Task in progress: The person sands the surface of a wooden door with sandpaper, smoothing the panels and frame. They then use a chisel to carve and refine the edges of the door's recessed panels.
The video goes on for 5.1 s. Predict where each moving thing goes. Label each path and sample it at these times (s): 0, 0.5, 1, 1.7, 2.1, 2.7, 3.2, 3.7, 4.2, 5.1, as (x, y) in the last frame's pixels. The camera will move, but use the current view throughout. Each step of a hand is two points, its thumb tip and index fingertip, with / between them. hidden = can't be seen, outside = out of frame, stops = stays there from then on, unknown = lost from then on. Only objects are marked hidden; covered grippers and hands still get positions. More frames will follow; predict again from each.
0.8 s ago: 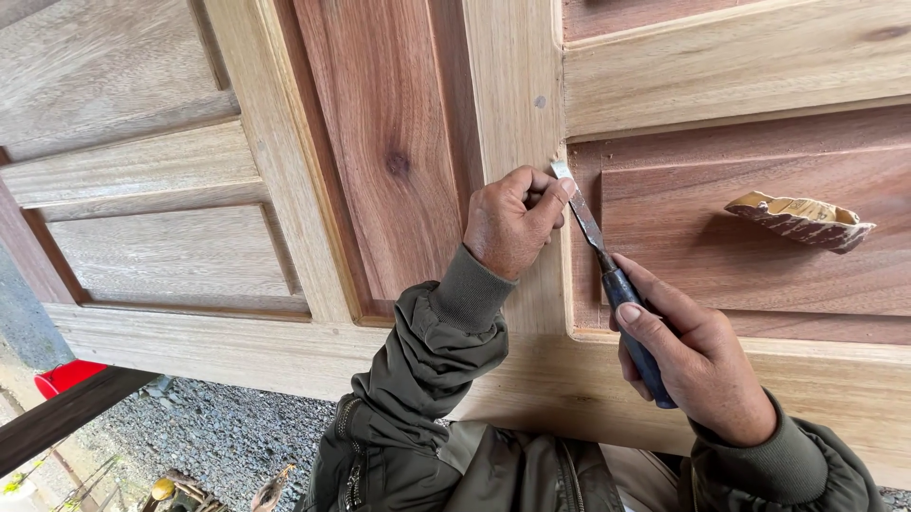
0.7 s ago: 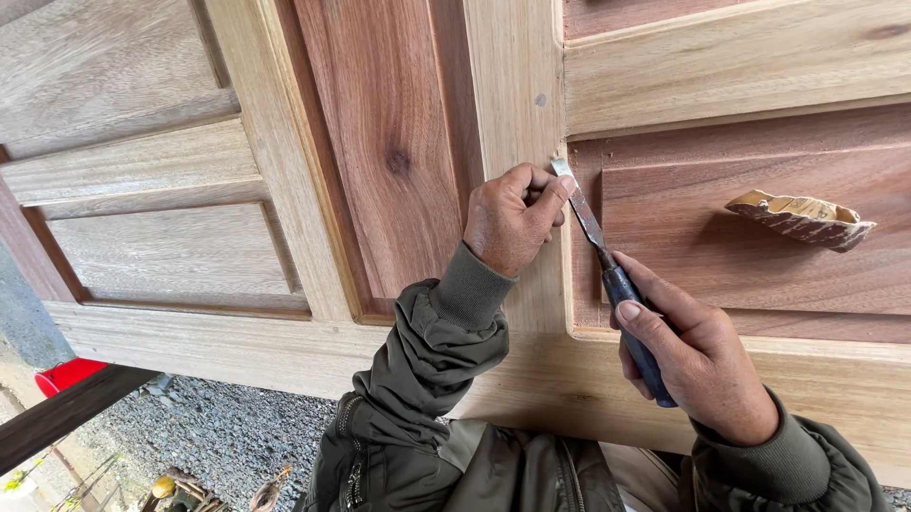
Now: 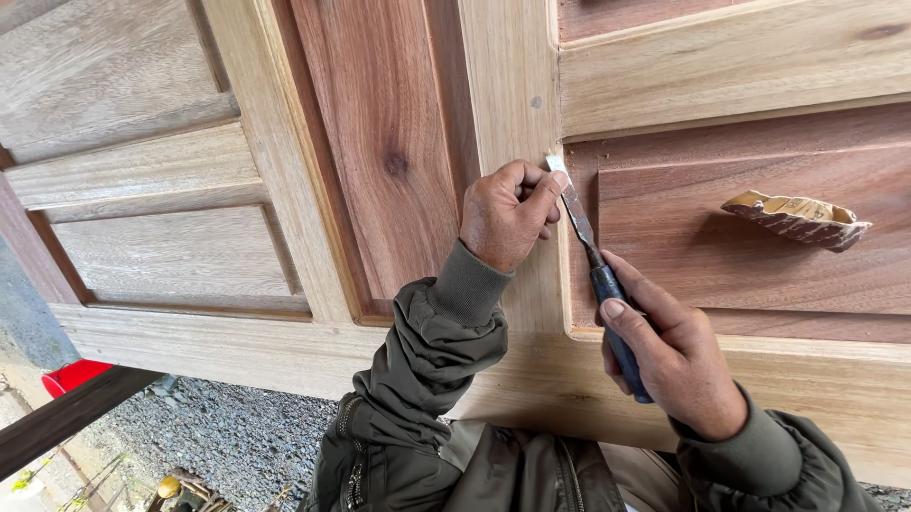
chisel with dark blue handle: (598, 266) (608, 279) (607, 272) (605, 261) (587, 260) (601, 266) (603, 260) (598, 257) (600, 268) (630, 280)
left hand: (562, 175)/(557, 197) (551, 149)/(527, 160) (580, 191)/(563, 209) (575, 178)/(567, 201) (569, 174)/(561, 196) (570, 182)/(565, 206) (570, 175)/(562, 203) (573, 171)/(564, 197) (552, 161)/(538, 167) (539, 158)/(549, 151)
right hand: (610, 307)/(598, 250) (617, 323)/(613, 267) (622, 313)/(609, 255) (622, 302)/(609, 247) (597, 301)/(590, 247) (616, 309)/(605, 254) (623, 301)/(608, 246) (616, 297)/(602, 245) (607, 309)/(602, 257) (642, 331)/(634, 268)

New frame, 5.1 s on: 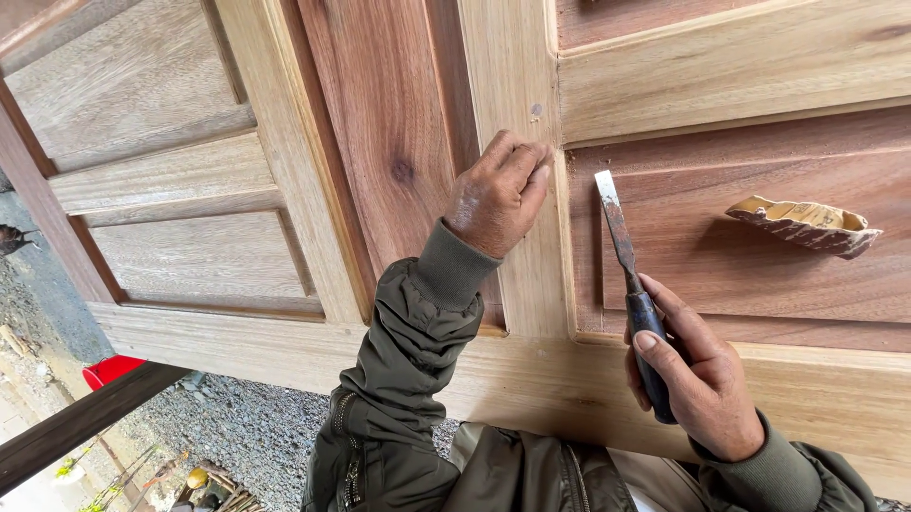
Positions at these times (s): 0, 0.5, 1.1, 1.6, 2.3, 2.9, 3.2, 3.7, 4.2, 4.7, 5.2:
chisel with dark blue handle: (633, 287) (655, 283) (610, 275) (595, 274) (654, 290) (615, 363) (610, 349) (612, 350) (608, 320) (603, 303) (606, 307)
left hand: (542, 165)/(552, 159) (581, 220)/(560, 242) (567, 194)/(570, 219) (561, 189)/(563, 220) (559, 162)/(526, 162) (577, 287)/(535, 238) (577, 275)/(534, 229) (580, 270)/(540, 223) (575, 243)/(539, 201) (571, 226)/(535, 186) (571, 223)/(537, 186)
right hand: (645, 338)/(638, 275) (678, 345)/(661, 272) (631, 319)/(616, 258) (613, 317)/(602, 258) (655, 353)/(666, 286) (635, 417)/(628, 357) (628, 404)/(623, 347) (631, 399)/(622, 342) (626, 372)/(621, 317) (621, 358)/(614, 299) (627, 356)/(619, 297)

